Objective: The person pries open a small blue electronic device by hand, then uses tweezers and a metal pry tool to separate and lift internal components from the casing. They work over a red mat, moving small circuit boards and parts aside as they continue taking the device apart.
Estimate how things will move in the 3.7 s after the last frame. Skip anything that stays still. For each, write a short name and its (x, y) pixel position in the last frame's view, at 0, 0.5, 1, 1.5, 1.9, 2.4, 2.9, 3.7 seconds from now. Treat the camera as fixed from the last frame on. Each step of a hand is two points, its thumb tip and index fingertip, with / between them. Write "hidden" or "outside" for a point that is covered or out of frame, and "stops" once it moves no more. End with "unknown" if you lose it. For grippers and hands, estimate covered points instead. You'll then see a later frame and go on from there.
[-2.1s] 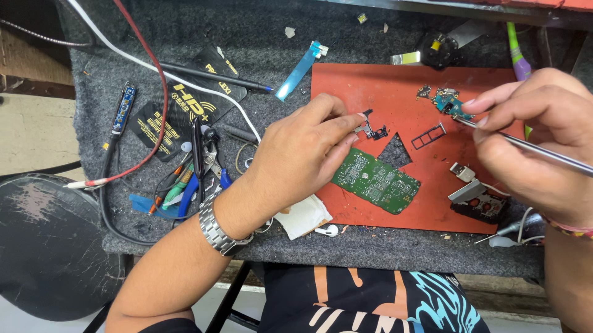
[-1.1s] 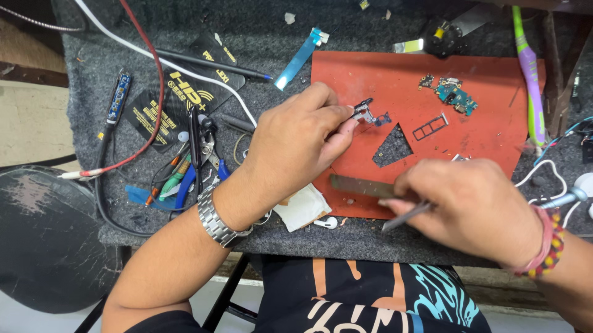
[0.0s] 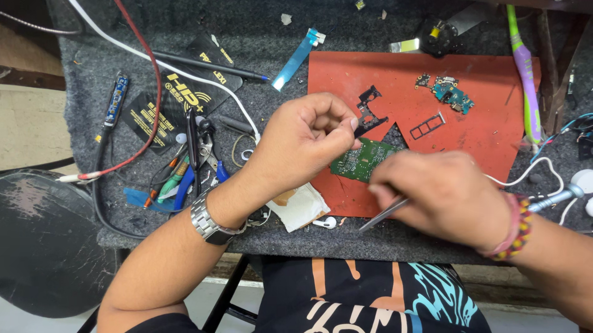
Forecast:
metal tweezers: (387, 213) (456, 151) (483, 121) (485, 124) (494, 105) (478, 132) (486, 130) (449, 136)
black plastic phone frame piece: (368, 113) (376, 121) (380, 126) (379, 131) (357, 135) (382, 139) (384, 135) (379, 151)
green circuit board: (368, 162) (381, 167) stops
left hand: (354, 127)/(354, 128) (362, 130)/(369, 126) (365, 140)/(372, 127) (357, 136)/(383, 124) (347, 138)/(382, 144) (370, 141)/(373, 143) (370, 142)/(371, 136) (374, 155)/(387, 142)
right hand: (378, 197)/(383, 184) (413, 152)/(416, 141) (421, 131)/(422, 118) (425, 133)/(419, 125) (432, 120)/(421, 117) (420, 141)/(417, 133) (415, 145)/(417, 132) (397, 154)/(397, 146)

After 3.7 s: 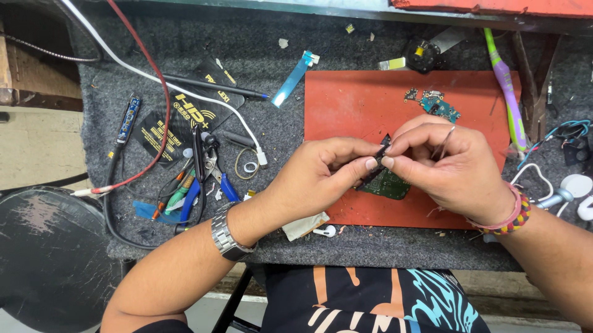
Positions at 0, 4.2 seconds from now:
metal tweezers: (443, 146) (404, 135)
black plastic phone frame piece: (376, 162) (354, 162)
left hand: (371, 166)/(383, 153) (394, 62)/(404, 32)
right hand: (394, 164)/(393, 156) (375, 148)/(372, 141)

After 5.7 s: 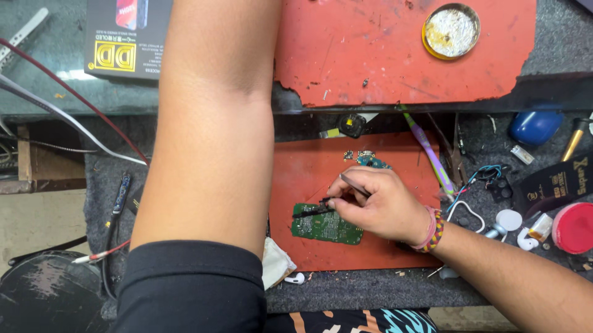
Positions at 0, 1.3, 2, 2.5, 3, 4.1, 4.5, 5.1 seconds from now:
metal tweezers: (358, 188) (364, 181) (389, 180) (403, 193) (399, 181) (393, 188) (393, 197) (376, 240)
black plastic phone frame piece: (315, 210) (318, 203) (340, 199) (342, 211) (344, 219) (352, 222) (345, 222) (344, 219)
right hand: (333, 204)/(335, 198) (336, 200)/(335, 193) (354, 203)/(355, 196) (364, 207)/(357, 200) (368, 207)/(364, 199) (367, 222)/(365, 213) (369, 217)/(364, 206) (357, 217)/(354, 207)

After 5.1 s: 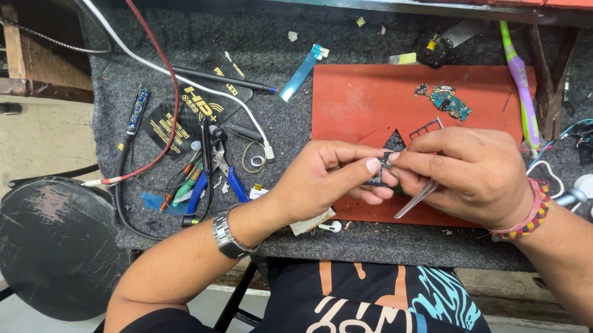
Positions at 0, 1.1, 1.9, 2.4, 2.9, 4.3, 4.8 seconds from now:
metal tweezers: (420, 196) (450, 139) (438, 170) (430, 160) (447, 151) (465, 110) (478, 151)
black plastic phone frame piece: (383, 171) (385, 169) (386, 152) (393, 151) (394, 153) (386, 164) (394, 173)
left hand: (371, 163)/(395, 158) (365, 157)/(398, 157) (364, 150)/(388, 135) (378, 170)/(398, 129) (385, 181)/(403, 126) (380, 170)/(396, 152) (377, 184)/(390, 177)
right hand: (399, 170)/(400, 158) (413, 158)/(410, 154) (412, 154)/(419, 147) (407, 139)/(416, 136) (411, 145)/(419, 135) (422, 147)/(419, 141) (424, 172)/(422, 164)

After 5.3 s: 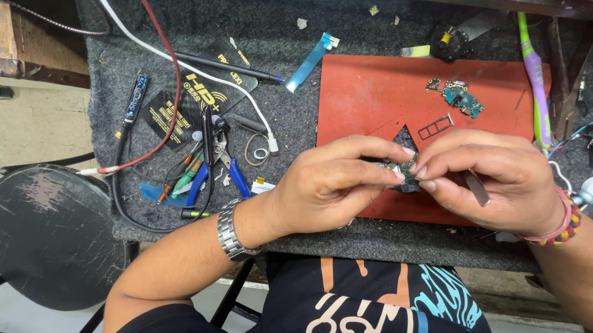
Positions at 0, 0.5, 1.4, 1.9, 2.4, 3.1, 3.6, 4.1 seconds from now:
metal tweezers: (473, 183) (460, 216) (443, 207) (442, 205) (461, 203) (448, 213) (437, 218) (452, 148)
black plastic phone frame piece: (402, 177) (393, 174) (403, 151) (406, 147) (407, 151) (407, 151) (406, 156) (400, 185)
left hand: (382, 183)/(396, 178) (382, 185)/(398, 145) (387, 184)/(404, 136) (386, 178)/(402, 140) (387, 179)/(405, 142) (389, 181)/(406, 143) (391, 187)/(405, 159) (393, 183)/(402, 175)
right hand: (429, 185)/(428, 174) (417, 205)/(418, 194) (419, 191)/(418, 180) (428, 189)/(411, 178) (443, 188)/(420, 179) (427, 197)/(419, 179) (413, 192)/(420, 179) (424, 175)/(413, 174)

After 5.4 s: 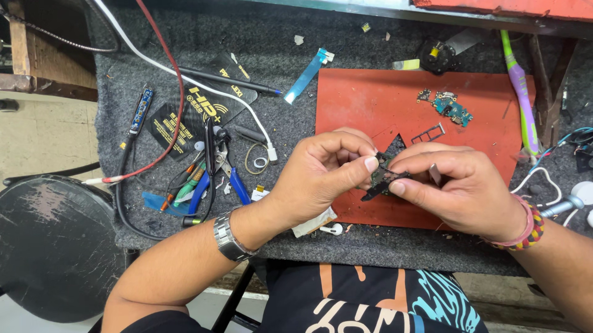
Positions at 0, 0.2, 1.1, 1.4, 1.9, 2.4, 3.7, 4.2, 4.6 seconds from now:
metal tweezers: (435, 174) (436, 171) (444, 171) (443, 169) (441, 168) (434, 171) (422, 181) (425, 176) (426, 170)
black plastic phone frame piece: (383, 181) (390, 179) (397, 183) (398, 181) (395, 173) (394, 178) (394, 186) (395, 178) (389, 166)
left hand: (369, 164)/(372, 162) (371, 168)/(374, 164) (373, 170)/(384, 178) (377, 170)/(384, 176) (378, 182)/(375, 177) (379, 181)/(375, 177) (388, 196)/(388, 185) (383, 185)/(385, 179) (374, 166)/(384, 163)
right hand: (399, 190)/(393, 178) (403, 185)/(398, 175) (412, 187)/(397, 183) (413, 184)/(399, 180) (408, 184)/(402, 174) (404, 185)/(395, 175) (401, 184)/(395, 171) (408, 180)/(395, 163) (402, 175)/(399, 157)

